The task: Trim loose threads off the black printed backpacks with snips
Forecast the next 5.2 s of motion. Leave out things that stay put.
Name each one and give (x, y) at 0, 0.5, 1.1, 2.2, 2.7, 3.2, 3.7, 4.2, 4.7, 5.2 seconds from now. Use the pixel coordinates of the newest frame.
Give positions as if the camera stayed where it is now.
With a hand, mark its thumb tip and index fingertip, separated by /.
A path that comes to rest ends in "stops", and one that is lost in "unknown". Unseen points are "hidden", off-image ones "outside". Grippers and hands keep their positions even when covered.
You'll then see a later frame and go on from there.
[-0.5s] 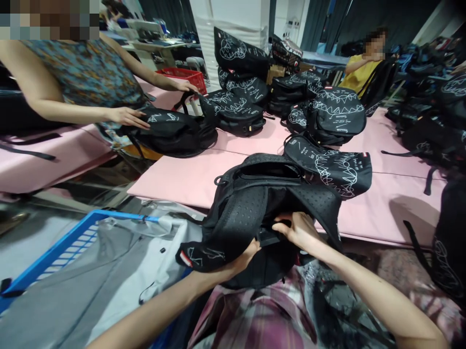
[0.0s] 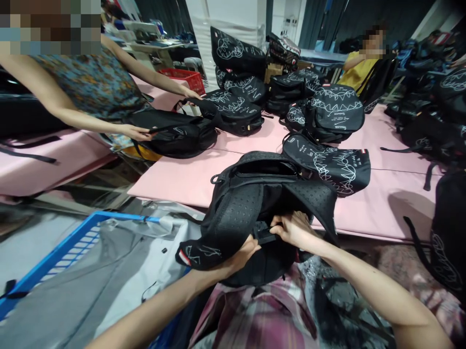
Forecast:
black printed backpack: (261, 213) (255, 211) (247, 206) (271, 203) (274, 200) (265, 201) stops
small thread snips: (277, 224) (279, 198) (292, 253) (259, 258) (329, 231) (318, 231) (315, 231) (313, 233) stops
right hand: (273, 229)/(272, 227) (273, 208)/(271, 197) (286, 248)/(288, 254) (262, 260)/(255, 256) (325, 229)/(323, 225) (316, 230)/(315, 226) (310, 232)/(311, 229) stops

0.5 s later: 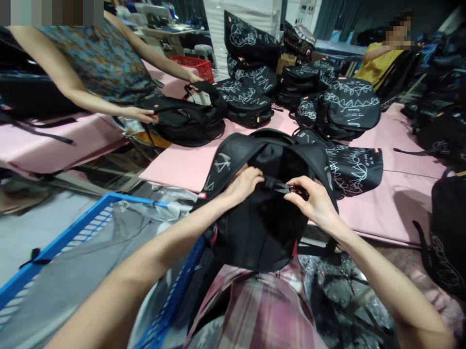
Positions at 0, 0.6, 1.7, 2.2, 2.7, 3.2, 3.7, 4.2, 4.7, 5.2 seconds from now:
black printed backpack: (264, 202) (254, 198) (278, 196) (281, 194) (272, 194) (269, 195) (268, 195) stops
small thread snips: (290, 190) (297, 246) (264, 248) (335, 228) (323, 227) (320, 227) (319, 229) (319, 230) (316, 230) (269, 190)
right hand: (283, 200)/(281, 189) (291, 241)/(292, 247) (267, 250)/(261, 246) (331, 226)/(329, 222) (322, 226)/(320, 223) (316, 227)/(316, 225) (314, 228)/(315, 225) (314, 228)/(315, 225) (315, 229)/(315, 226) (270, 190)/(271, 187)

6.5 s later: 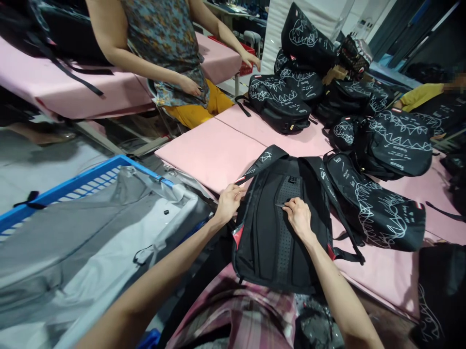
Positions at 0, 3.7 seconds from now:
black printed backpack: (284, 223) (262, 244)
small thread snips: (283, 207) (311, 260)
left hand: (242, 193)/(247, 191) (211, 241)/(211, 233)
right hand: (285, 206)/(284, 206) (306, 256)/(309, 250)

